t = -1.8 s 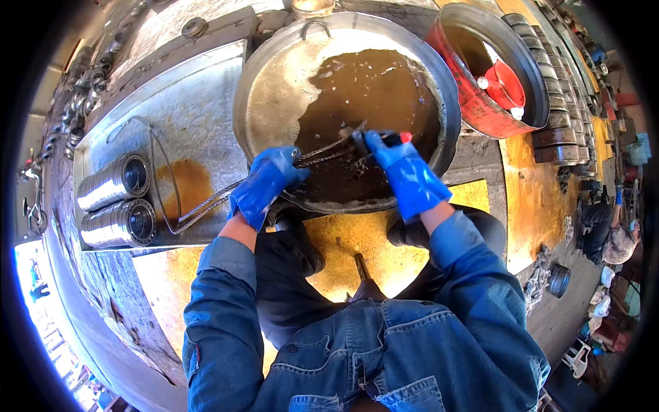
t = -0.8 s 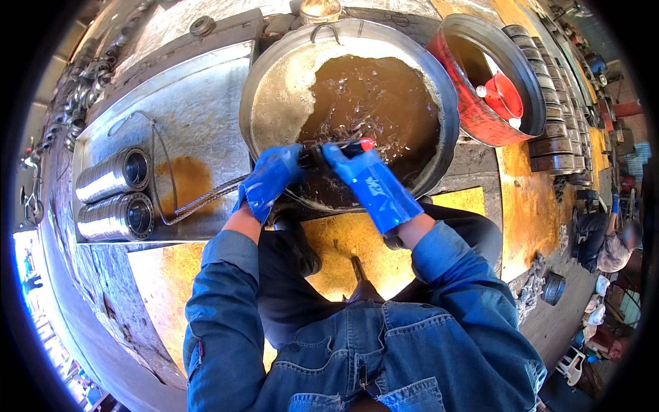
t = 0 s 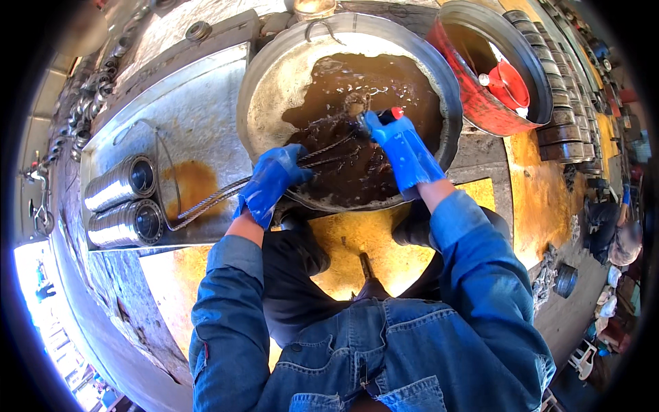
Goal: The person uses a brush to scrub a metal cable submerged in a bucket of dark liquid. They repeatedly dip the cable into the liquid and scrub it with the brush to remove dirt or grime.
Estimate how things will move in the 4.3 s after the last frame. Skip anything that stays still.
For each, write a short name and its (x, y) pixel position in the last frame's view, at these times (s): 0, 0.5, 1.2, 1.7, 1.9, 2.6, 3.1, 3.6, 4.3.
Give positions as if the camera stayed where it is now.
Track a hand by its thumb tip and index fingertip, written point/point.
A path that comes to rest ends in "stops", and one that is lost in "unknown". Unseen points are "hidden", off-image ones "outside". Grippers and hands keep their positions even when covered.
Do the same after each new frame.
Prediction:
black scrub brush with red-tipped handle: (381, 118) (358, 140) (401, 117) (409, 124) (416, 112) (366, 102) (361, 118) (368, 111) (360, 98)
braided metal cable: (241, 183) (236, 188) (247, 180) (283, 169) (247, 178) (239, 198) (249, 189) stops
left hand: (308, 174)/(304, 156) (306, 178)/(301, 164) (307, 161)/(309, 144) (347, 154)/(346, 135) (306, 159)/(302, 142) (305, 173)/(299, 159) (315, 166)/(309, 152) stops
right hand: (365, 117)/(370, 125) (345, 140)/(350, 146) (393, 118)/(397, 123) (399, 125)/(403, 130) (404, 107)/(404, 124) (352, 108)/(357, 115) (343, 124)/(348, 127) (351, 114)/(352, 119) (348, 109)/(359, 114)

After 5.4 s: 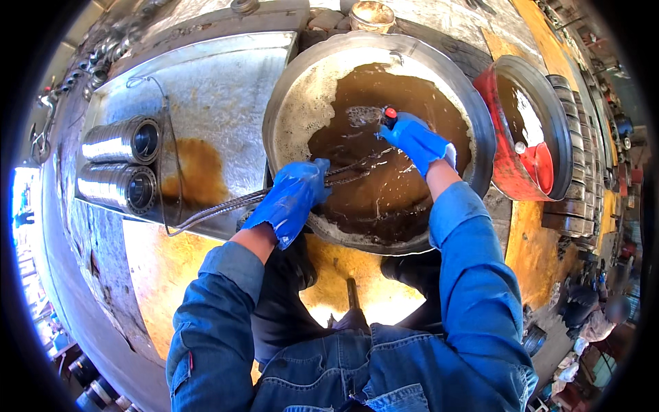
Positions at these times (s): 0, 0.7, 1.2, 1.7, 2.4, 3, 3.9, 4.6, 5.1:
black scrub brush with red-tipped handle: (388, 121) (369, 152) (401, 133) (444, 170) (390, 145) (356, 128) (389, 105) (374, 190) (394, 114)
braided metal cable: (259, 195) (257, 193) (260, 189) (277, 177) (256, 195) (262, 194) (259, 203) (226, 203) (221, 215)
left hand: (325, 189)/(322, 167) (318, 182)/(323, 145) (320, 177)/(327, 150) (351, 162)/(348, 146) (323, 188)/(326, 178) (325, 187)/(325, 177) (326, 197)/(326, 185) (331, 184)/(330, 178) (326, 182)/(320, 187)
right hand: (380, 128)/(390, 128) (352, 153)/(359, 168) (390, 133)/(395, 138) (429, 160)/(424, 166) (369, 142)/(366, 146) (351, 146)/(361, 153) (387, 109)/(393, 106) (359, 176)/(352, 170) (381, 105)/(382, 105)

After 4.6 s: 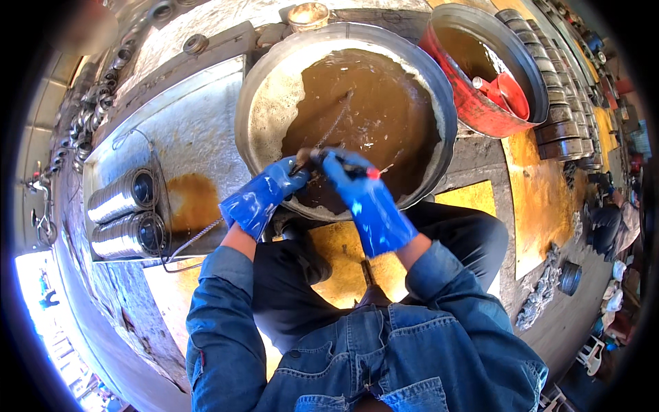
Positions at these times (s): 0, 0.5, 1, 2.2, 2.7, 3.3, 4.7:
black scrub brush with red-tipped handle: (345, 167) (349, 96) (336, 170) (347, 126) (346, 106) (341, 107) (419, 137)
braided metal cable: (222, 219) (220, 230) (220, 226) (222, 226) (225, 224) (225, 223) (261, 210)
left hand: (309, 175)/(308, 171) (303, 175)/(301, 181) (308, 171)/(299, 179) (306, 169)/(299, 177) (304, 170)/(298, 180) (305, 171)/(299, 177) (324, 123)/(322, 124)
right hand: (326, 159)/(320, 155) (334, 93)/(337, 93) (315, 162)/(309, 156) (333, 119)/(327, 121) (331, 102)/(336, 112) (330, 102)/(329, 113) (401, 138)/(404, 141)

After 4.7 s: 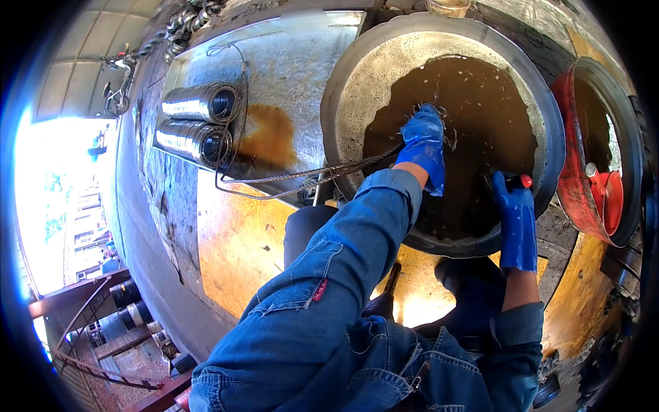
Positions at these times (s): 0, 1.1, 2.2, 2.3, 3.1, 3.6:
black scrub brush with red-tipped handle: (511, 182) (507, 142) (496, 155) (478, 144) (433, 140) (507, 154)
braided metal cable: (327, 170) (312, 177) (393, 139) (390, 141) (387, 135) (392, 145)
left hand: (428, 116)/(425, 116) (416, 173)/(425, 151) (397, 151)/(397, 136) (395, 150)/(396, 135) (393, 153)/(396, 134) (402, 160)/(400, 144)
right hand: (494, 174)/(495, 177) (487, 131)/(481, 130) (480, 145)/(477, 154) (464, 135)/(458, 145) (416, 142)/(414, 145) (495, 136)/(493, 136)

